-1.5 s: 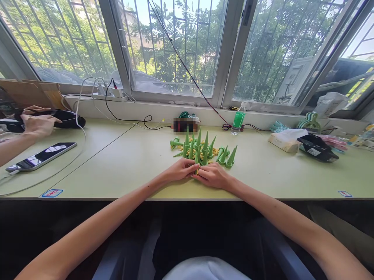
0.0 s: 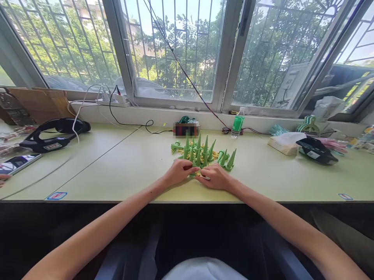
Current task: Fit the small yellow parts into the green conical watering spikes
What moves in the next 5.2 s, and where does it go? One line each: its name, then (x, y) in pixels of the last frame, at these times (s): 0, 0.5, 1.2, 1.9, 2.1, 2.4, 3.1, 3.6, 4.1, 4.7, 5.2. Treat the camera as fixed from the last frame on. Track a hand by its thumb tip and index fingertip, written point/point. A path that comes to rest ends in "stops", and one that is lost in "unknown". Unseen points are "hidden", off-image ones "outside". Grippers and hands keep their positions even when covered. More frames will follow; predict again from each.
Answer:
small yellow valve part: hidden hidden hidden hidden hidden hidden (193, 149) (199, 162) (200, 164) stops
left hand: (198, 168)/(183, 172) (189, 158)/(186, 168) (176, 152)/(174, 145) (173, 156)/(175, 149) (173, 156)/(174, 150) (178, 155)/(177, 150) (190, 154)/(196, 152) (201, 162)/(199, 164) (195, 160)/(192, 168) (198, 162)/(190, 169) (194, 157)/(188, 165)
right hand: (196, 177)/(206, 180) (197, 175)/(204, 179) (197, 173)/(203, 176) (199, 171)/(204, 176) (199, 171)/(205, 175) (199, 171)/(204, 175) (198, 169)/(201, 169) (199, 170)/(199, 169) (202, 166)/(202, 167) stops

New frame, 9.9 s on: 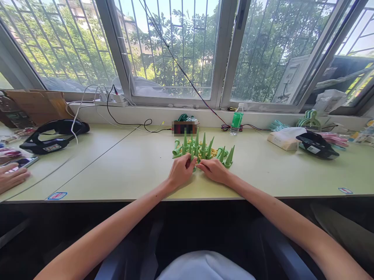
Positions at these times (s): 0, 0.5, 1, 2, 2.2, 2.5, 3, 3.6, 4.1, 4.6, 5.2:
left hand: (196, 159)/(188, 166) (196, 159)/(188, 166) (196, 159)/(188, 166) (196, 159)/(188, 166) (196, 159)/(188, 167) (196, 159)/(188, 166) (196, 160)/(189, 167) (197, 160)/(189, 167) (199, 165)/(196, 168) (198, 166)/(195, 169) (199, 165)/(192, 170)

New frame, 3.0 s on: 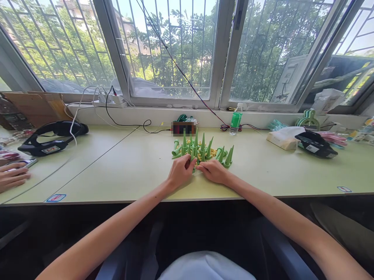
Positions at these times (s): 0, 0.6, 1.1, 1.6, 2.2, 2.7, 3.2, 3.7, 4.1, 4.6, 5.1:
left hand: (196, 160)/(188, 167) (196, 160)/(188, 167) (198, 165)/(195, 168) (198, 166)/(194, 169) (198, 166)/(192, 170) (198, 166)/(187, 171) (197, 168)/(191, 167) (199, 167)/(190, 171) (199, 167)/(191, 171) (173, 149)/(174, 149) (189, 149)/(190, 147)
right hand: (196, 167)/(204, 174) (197, 167)/(204, 173) (197, 169)/(204, 175) (198, 168)/(206, 176) (199, 165)/(207, 175) (209, 153)/(214, 164) (211, 151)/(217, 162) (210, 164)/(209, 162) (213, 163)/(212, 165) stops

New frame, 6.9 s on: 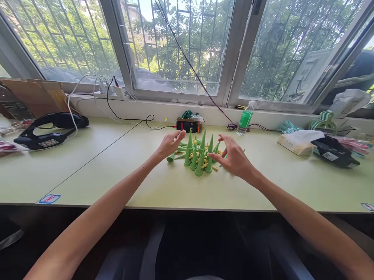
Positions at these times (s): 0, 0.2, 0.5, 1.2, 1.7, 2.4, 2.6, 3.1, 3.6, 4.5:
bunch of green watering spikes: (200, 155) (200, 155) (201, 155) (201, 154) (201, 156) (201, 156) (201, 156) (203, 129) (204, 110) (200, 132)
left hand: (185, 132)/(186, 137) (196, 158)/(190, 142) (201, 168)/(197, 146) (202, 170)/(199, 153) (202, 170)/(201, 151) (203, 169)/(202, 155) (203, 169)/(202, 156) (205, 143)/(204, 130) (206, 120)/(207, 111) (202, 139)/(202, 132)
right hand: (210, 154)/(217, 136) (205, 161)/(212, 137) (205, 164)/(208, 140) (202, 166)/(204, 145) (203, 165)/(201, 151) (202, 165)/(202, 154) (202, 165)/(202, 154) (204, 139)/(205, 128) (205, 118)/(207, 109) (200, 137)/(201, 132)

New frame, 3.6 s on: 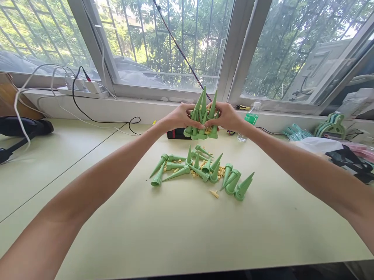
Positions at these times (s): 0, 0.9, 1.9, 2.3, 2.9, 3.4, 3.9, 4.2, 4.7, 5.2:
bunch of green watering spikes: (202, 118) (196, 143) (197, 134) (203, 139) (204, 143) (203, 145) (203, 146) stops
left hand: (205, 130)/(205, 116) (198, 150)/(199, 140) (198, 141)/(199, 129) (206, 145)/(206, 134) (207, 148)/(206, 140) (199, 135)/(198, 144) (194, 129)/(191, 141) (184, 123)/(183, 134) (179, 139)/(176, 142) (183, 147)/(178, 143)
right hand: (203, 126)/(205, 114) (197, 147)/(197, 140) (198, 137)/(197, 129) (205, 144)/(204, 134) (206, 147)/(202, 137) (208, 141)/(208, 140) (211, 132)/(211, 140) (216, 125)/(214, 136) (220, 135)/(221, 138) (218, 144)/(220, 149)

